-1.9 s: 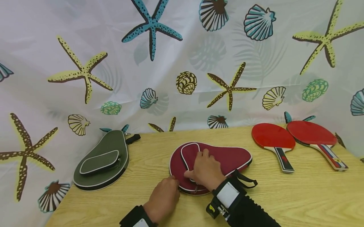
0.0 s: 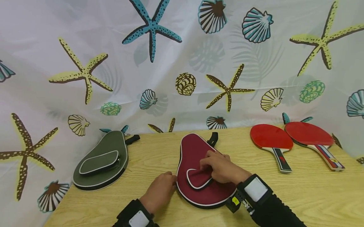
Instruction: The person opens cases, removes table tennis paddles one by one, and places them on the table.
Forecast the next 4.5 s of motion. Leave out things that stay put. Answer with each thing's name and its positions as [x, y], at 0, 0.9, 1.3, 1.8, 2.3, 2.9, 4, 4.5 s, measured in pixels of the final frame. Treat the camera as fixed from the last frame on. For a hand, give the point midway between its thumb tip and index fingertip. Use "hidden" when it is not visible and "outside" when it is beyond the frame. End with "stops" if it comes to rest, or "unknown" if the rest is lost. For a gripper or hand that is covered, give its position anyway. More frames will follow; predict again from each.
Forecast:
maroon paddle case: [204, 172] [204, 170] [205, 171] [205, 169] [204, 167] [204, 166] [201, 163] [203, 160]
left hand: [179, 183] [182, 184] [182, 182] [177, 178] [176, 178] [173, 178] [168, 184] [172, 188]
right hand: [209, 169] [193, 174] [197, 180] [207, 176] [208, 165] [207, 166] [210, 161] [210, 155]

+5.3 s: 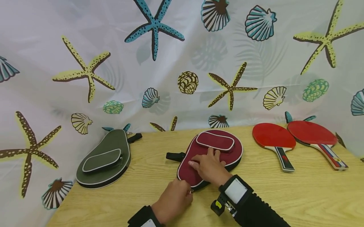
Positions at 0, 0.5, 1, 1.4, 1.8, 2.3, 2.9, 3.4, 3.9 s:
maroon paddle case: [209, 158] [209, 157] [208, 158] [208, 159] [208, 160] [207, 158] [202, 160] [184, 165] [183, 167]
left hand: [188, 193] [189, 194] [189, 193] [188, 189] [201, 180] [214, 170] [196, 153] [174, 162] [181, 176]
right hand: [192, 160] [193, 162] [196, 162] [198, 163] [200, 163] [219, 151] [212, 156] [204, 161] [205, 157]

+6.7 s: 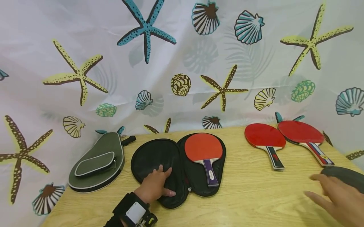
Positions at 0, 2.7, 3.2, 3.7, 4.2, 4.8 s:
maroon paddle case: [177, 168] [178, 167] [178, 167] [178, 167] [179, 167] [197, 161]
orange paddle with purple handle: [205, 153] hidden hidden [309, 200] stops
left hand: [175, 178] [175, 178] [176, 178] [169, 175] [155, 169] [192, 154]

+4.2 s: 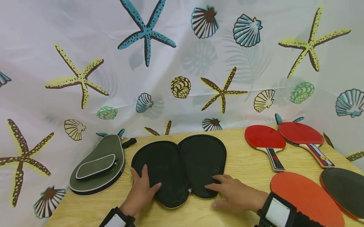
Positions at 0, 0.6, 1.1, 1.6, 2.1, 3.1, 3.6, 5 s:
maroon paddle case: [179, 168] [197, 163] [202, 161] [201, 160] [206, 164] [208, 169] [208, 172] [209, 173]
left hand: [156, 171] [192, 156] [220, 172] [212, 184] [197, 185] [190, 181] [186, 172] [200, 174]
right hand: [208, 192] [208, 196] [231, 180] [218, 165] [216, 177] [220, 172] [217, 183] [212, 191]

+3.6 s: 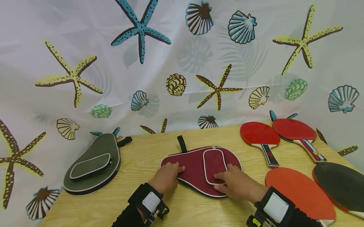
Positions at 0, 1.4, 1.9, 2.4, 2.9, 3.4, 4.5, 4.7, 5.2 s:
maroon paddle case: [204, 170] [205, 170] [203, 171] [203, 171] [201, 173] [200, 172] [196, 159] [196, 156] [192, 155]
left hand: [182, 170] [196, 172] [206, 185] [203, 184] [197, 183] [190, 179] [201, 177] [201, 172] [196, 170]
right hand: [213, 180] [208, 188] [215, 172] [213, 176] [210, 180] [207, 187] [205, 175] [205, 170] [206, 170]

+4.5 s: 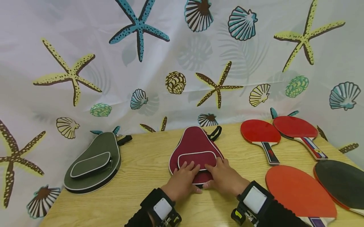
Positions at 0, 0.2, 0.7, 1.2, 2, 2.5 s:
maroon paddle case: [196, 158] [195, 155] [192, 153] [183, 154] [168, 156] hidden
left hand: [201, 175] [200, 170] [196, 169] [187, 169] [172, 171] unknown
right hand: [205, 174] [205, 168] [206, 168] [213, 167] unknown

